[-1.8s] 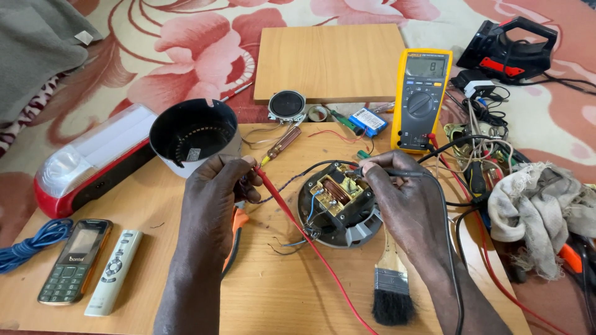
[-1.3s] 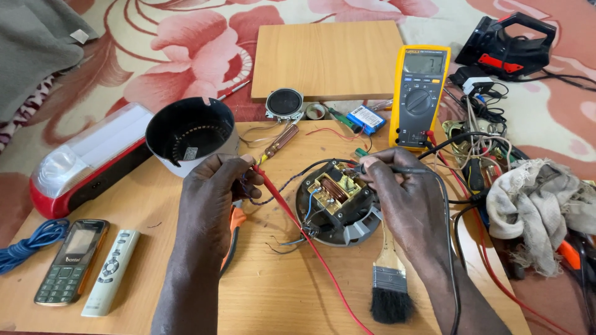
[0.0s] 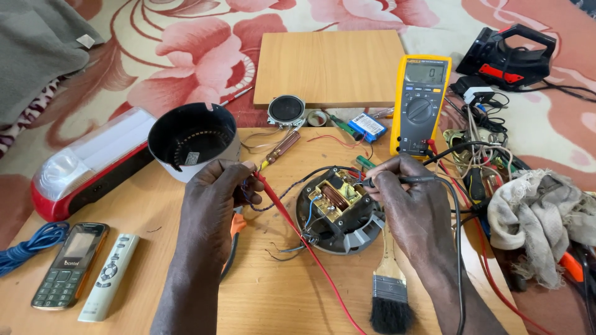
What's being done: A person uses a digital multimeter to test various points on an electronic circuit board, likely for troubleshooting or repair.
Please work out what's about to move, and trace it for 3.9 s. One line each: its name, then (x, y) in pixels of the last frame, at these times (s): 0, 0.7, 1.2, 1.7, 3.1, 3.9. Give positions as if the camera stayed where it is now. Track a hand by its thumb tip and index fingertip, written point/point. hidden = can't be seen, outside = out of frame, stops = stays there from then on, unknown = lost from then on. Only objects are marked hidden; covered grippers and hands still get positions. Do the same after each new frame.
red multimeter probe: (273, 194) (272, 194) (273, 194) (273, 194) (275, 194) (285, 194)
black multimeter probe: (396, 180) (393, 179) (388, 179) (388, 179) (389, 178) (399, 163)
left hand: (252, 165)/(251, 173) (253, 164)/(252, 173) (253, 166)/(253, 173) (253, 166)/(253, 173) (256, 165)/(254, 173) (267, 166)/(270, 171)
right hand: (379, 178)/(364, 174) (372, 173)/(361, 168) (368, 174)/(357, 172) (370, 175)/(361, 172) (370, 173)/(362, 172) (383, 156)/(380, 143)

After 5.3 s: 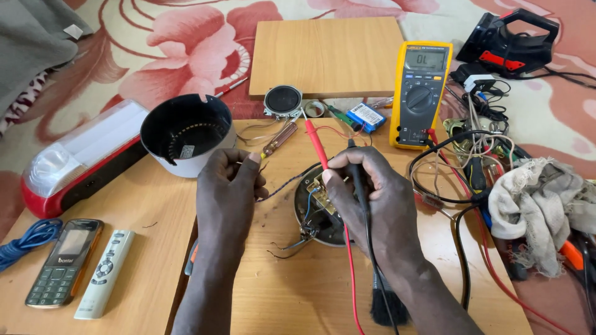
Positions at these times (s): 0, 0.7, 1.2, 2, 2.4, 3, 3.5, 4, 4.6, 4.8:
red multimeter probe: (317, 146) (311, 143) (295, 184) (293, 192) (291, 190) (289, 190) (288, 189) (287, 190) (299, 164) (325, 164)
black multimeter probe: (356, 172) (352, 171) (383, 166) (367, 173) (367, 173) (367, 172) (369, 170) (369, 170) (333, 169) (342, 162)
left hand: (252, 157)/(254, 160) (302, 184)/(317, 142) (319, 178)/(323, 159) (295, 186)/(310, 195) (291, 182)/(309, 192) (288, 183)/(309, 191) (287, 184)/(309, 192) (286, 184)/(308, 193) (314, 175)/(304, 155) (317, 193)/(327, 148)
right hand: (326, 181)/(333, 170) (323, 183)/(328, 169) (357, 161)/(342, 161) (342, 166)/(339, 192) (344, 164)/(339, 192) (345, 163)/(340, 192) (345, 163)/(340, 191) (344, 163)/(340, 193) (352, 175)/(324, 146) (332, 178)/(334, 140)

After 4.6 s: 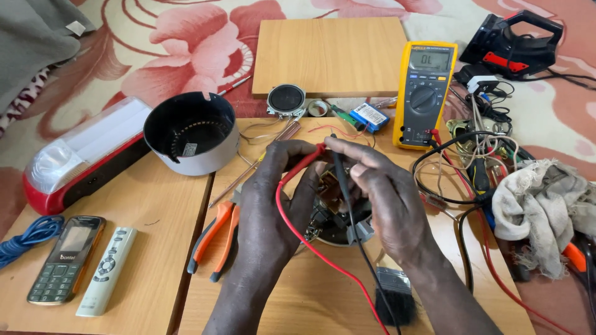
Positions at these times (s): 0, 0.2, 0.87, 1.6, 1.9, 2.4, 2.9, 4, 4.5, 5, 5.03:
red multimeter probe: (305, 162) (332, 162) (380, 180) (352, 162) (395, 146) (393, 163) (383, 173) (383, 173) (383, 173) hidden hidden
black multimeter probe: (339, 167) (348, 161) (366, 155) (365, 162) (424, 177) (394, 199) hidden hidden hidden hidden hidden
left hand: (320, 173)/(311, 152) (323, 191)/(334, 145) (291, 185)/(288, 190) (319, 180)/(316, 151) (307, 218)/(301, 205) (294, 190)/(297, 191) (312, 184)/(301, 199) (301, 186)/(302, 174) (280, 164)/(296, 168) (296, 178)/(301, 170) (299, 182)/(304, 173)
right hand: (358, 174)/(330, 144) (338, 176)/(340, 138) (354, 172)/(352, 147) (350, 167)/(348, 150) (420, 163)/(413, 152) (411, 168)/(442, 152) (357, 175)/(358, 161) (356, 180)/(354, 165) (327, 219)/(308, 178) (338, 180)/(340, 167) (339, 180)/(340, 168)

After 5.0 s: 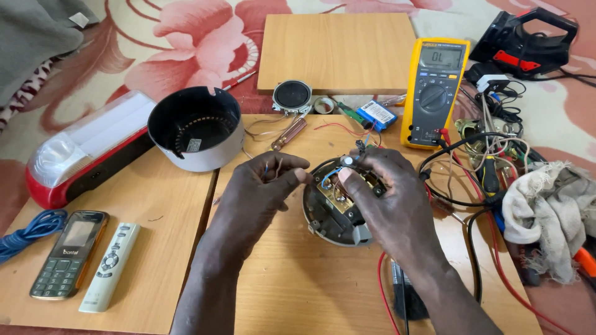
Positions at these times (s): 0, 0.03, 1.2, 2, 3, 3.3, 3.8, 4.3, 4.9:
red multimeter probe: hidden hidden hidden hidden (397, 162) (418, 130) (424, 110) (298, 163) (297, 166)
short thin piece of wire: hidden hidden (305, 176) (256, 163) stops
left hand: (302, 175)/(307, 167) (305, 179)/(310, 170) (293, 190)/(300, 183) (238, 152)/(244, 171) (339, 182)/(332, 175) (337, 185)/(333, 181) (331, 186)/(339, 176) (300, 151)/(326, 179) (307, 165)/(320, 191)
right hand: (345, 177)/(347, 164) (346, 177)/(347, 165) (357, 160)/(353, 161) (358, 160)/(354, 159) (399, 173)/(402, 158) (422, 151)/(424, 138) (439, 126)/(442, 107) (358, 166)/(367, 138) (343, 158)/(344, 152)

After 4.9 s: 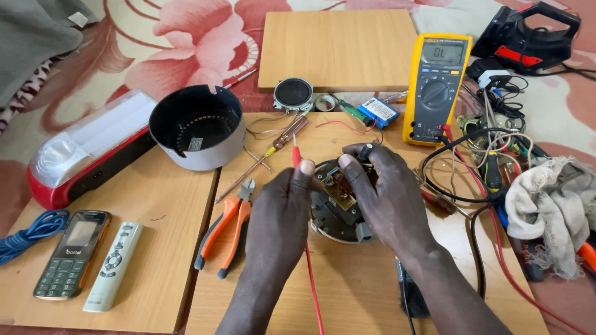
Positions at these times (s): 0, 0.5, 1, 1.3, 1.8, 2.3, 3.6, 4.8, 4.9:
red multimeter probe: (297, 164) (310, 194) (286, 182) (306, 153) (343, 163) (437, 158) (442, 214) stops
round motor assembly with circuit board: (345, 200) (344, 201) (345, 201) (345, 201) (351, 201) (357, 201) (355, 202) (347, 201) (346, 201)
red toothbrush: (386, 169) (386, 169) (386, 169) (386, 169) (386, 169) (386, 169) (491, 126) (289, 175) (294, 179)
left hand: (307, 164)/(321, 190) (296, 202)/(312, 221) (282, 187)/(286, 191) (295, 158)/(299, 147) (343, 174)/(341, 179) (347, 176)/(348, 180) (346, 167)/(348, 182) (280, 175)/(296, 147) (255, 172)/(293, 150)
right hand: (344, 156)/(344, 150) (346, 161)/(347, 157) (346, 156)/(343, 151) (343, 157)/(341, 152) (375, 152)/(370, 140) (441, 132)/(417, 139) (580, 127)/(580, 115) (347, 160)/(346, 156) (346, 160)/(346, 157)

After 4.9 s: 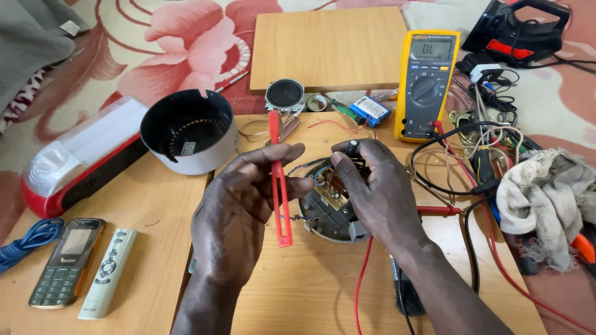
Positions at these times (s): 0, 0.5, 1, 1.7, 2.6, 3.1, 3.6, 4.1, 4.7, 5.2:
red toothbrush: (278, 179) (272, 163) (309, 205) (288, 195) (306, 205) (306, 203) (284, 194) (299, 199) (287, 195) (299, 200)
left hand: (244, 173)/(282, 150) (268, 172)/(270, 178) (312, 204)/(311, 210) (292, 193)/(286, 202) (312, 207)/(306, 210) (311, 203)/(306, 207) (287, 196)/(283, 197) (305, 204)/(300, 203) (292, 198)/(285, 199) (307, 202)/(298, 204)
right hand: (337, 158)/(337, 155) (334, 158)/(343, 159) (332, 161)/(335, 159) (331, 162)/(334, 162) (329, 161)/(335, 168) (329, 161)/(337, 169) (330, 161)/(334, 166) stops

